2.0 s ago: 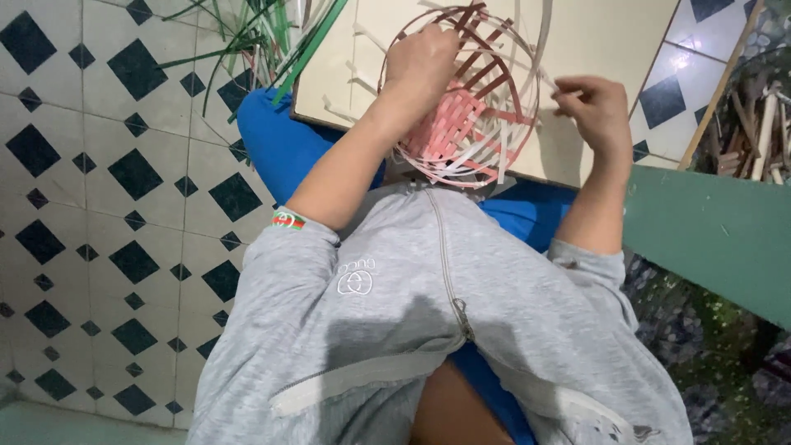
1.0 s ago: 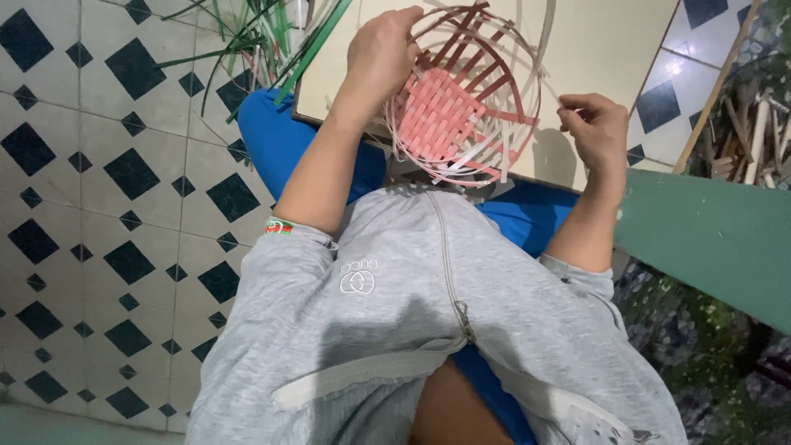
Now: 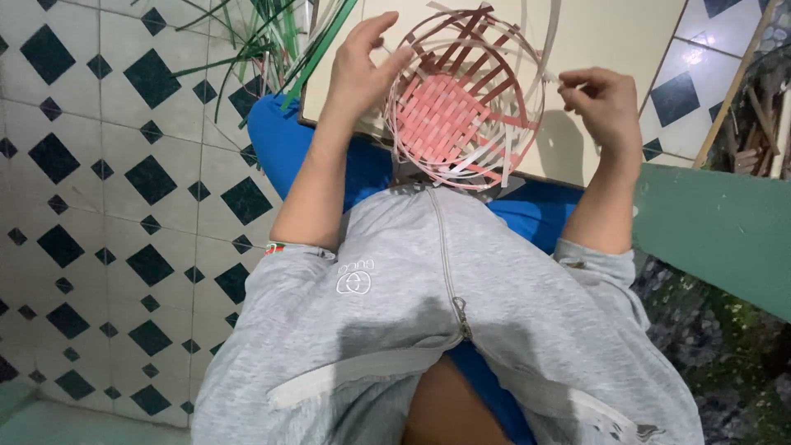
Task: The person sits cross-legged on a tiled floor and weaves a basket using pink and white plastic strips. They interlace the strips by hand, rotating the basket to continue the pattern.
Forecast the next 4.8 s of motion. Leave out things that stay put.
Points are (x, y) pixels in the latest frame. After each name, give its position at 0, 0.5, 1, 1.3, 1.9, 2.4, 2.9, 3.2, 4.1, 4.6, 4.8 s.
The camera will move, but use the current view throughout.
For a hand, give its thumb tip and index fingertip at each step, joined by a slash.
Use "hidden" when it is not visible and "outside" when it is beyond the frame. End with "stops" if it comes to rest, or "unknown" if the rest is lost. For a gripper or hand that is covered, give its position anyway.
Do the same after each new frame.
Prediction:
white plastic strip: (549, 77) (554, 150) (595, 160) (578, 119) (526, 93) (543, 83) (540, 82) (610, 55) (554, 47) (512, 6) (509, 7)
left hand: (408, 49)/(395, 13) (451, 122)/(470, 111) (437, 137)/(463, 113) (442, 146)/(469, 110) (466, 131)/(482, 114) (453, 140)/(480, 106) (458, 162)/(475, 118) (462, 156)/(480, 104) (470, 133)/(470, 106) (443, 127)/(475, 96) (444, 125)/(477, 95)
right hand: (560, 91)/(558, 79) (557, 156)/(560, 140) (611, 140)/(623, 141) (564, 135)/(560, 123) (520, 118)/(526, 101) (531, 116)/(530, 112) (533, 114)/(543, 104) (588, 105)/(606, 87) (567, 65)/(565, 49) (523, 9)/(521, 11) (512, 7)/(514, 11)

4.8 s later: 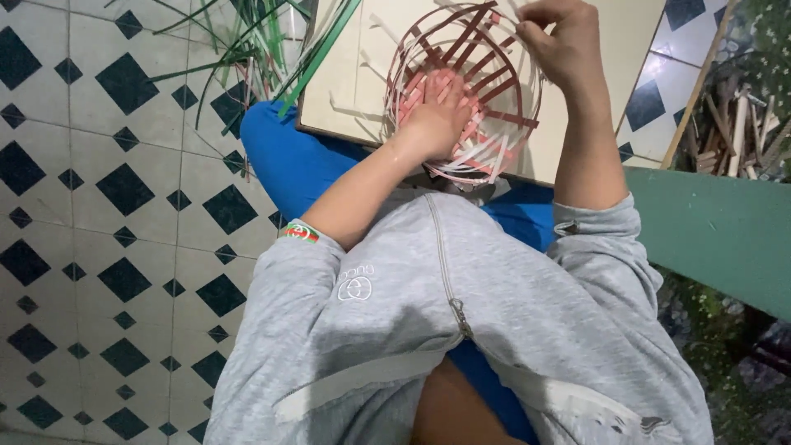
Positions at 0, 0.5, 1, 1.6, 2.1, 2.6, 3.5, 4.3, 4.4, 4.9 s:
white plastic strip: (512, 17) (535, 53) (522, 22) (523, 25) (511, 24) hidden hidden (541, 61) (541, 61) (530, 52)
left hand: (444, 131)/(475, 102) (450, 136)/(473, 102) (453, 143)/(471, 101) (453, 132)/(469, 100) (446, 130)/(475, 102) (451, 129)/(464, 110) (450, 136)/(459, 119) (453, 138)/(476, 98) (455, 141)/(476, 99) (457, 147)/(475, 102)
right hand: (515, 18)/(516, 22) (549, 49)/(546, 42) (528, 26)/(524, 21) (533, 15)/(523, 14) (508, 22)/(515, 21) (502, 43)/(503, 48) (506, 43)/(499, 44) (580, 91)/(574, 85) (573, 89)/(565, 86) (539, 41)/(532, 46)

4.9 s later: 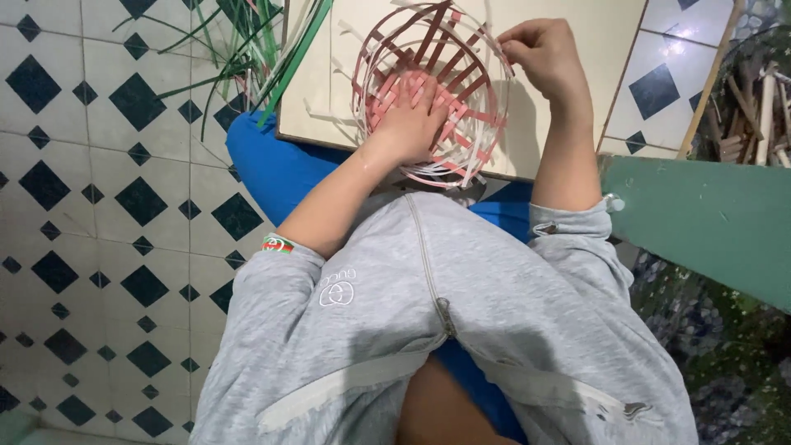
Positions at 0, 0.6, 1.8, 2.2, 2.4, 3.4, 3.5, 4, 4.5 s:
left hand: (429, 150)/(446, 104) (416, 132)/(446, 102) (428, 140)/(444, 99) (424, 143)/(443, 99) (432, 149)/(444, 98) (416, 140)/(439, 96) (415, 137)/(443, 96) (422, 101)/(431, 48) (429, 89)/(448, 27)
right hand: (504, 38)/(497, 43) (487, 8)/(491, 5) outside (480, 51)/(479, 50) (473, 53)/(472, 44) (471, 48)/(471, 42) (459, 55)/(460, 46) (457, 62)/(454, 61) (470, 52)/(463, 44)

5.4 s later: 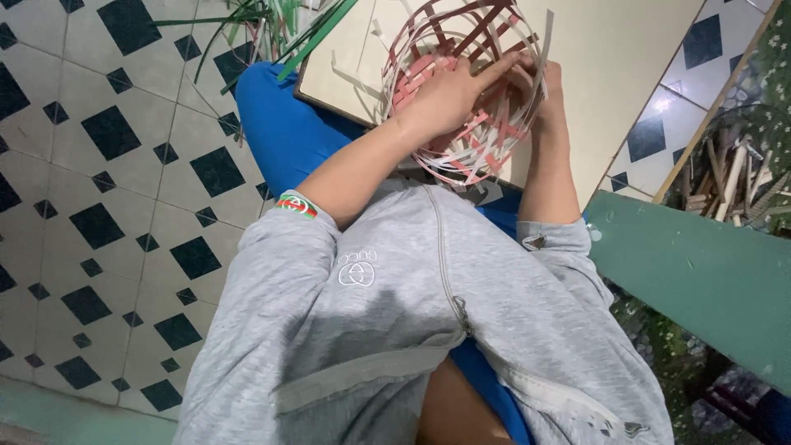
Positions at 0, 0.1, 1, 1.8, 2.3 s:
white plastic strip: (544, 57) (548, 58) (547, 66) (546, 64) (539, 92)
left hand: (462, 96)/(517, 53) (455, 97)/(492, 52) (447, 95)/(479, 57) (444, 110)/(476, 64) (440, 103)/(486, 74)
right hand: (510, 64)/(508, 65) (511, 63)/(508, 65) (515, 66)/(508, 69) (517, 61)/(515, 64) (539, 120)/(536, 115)

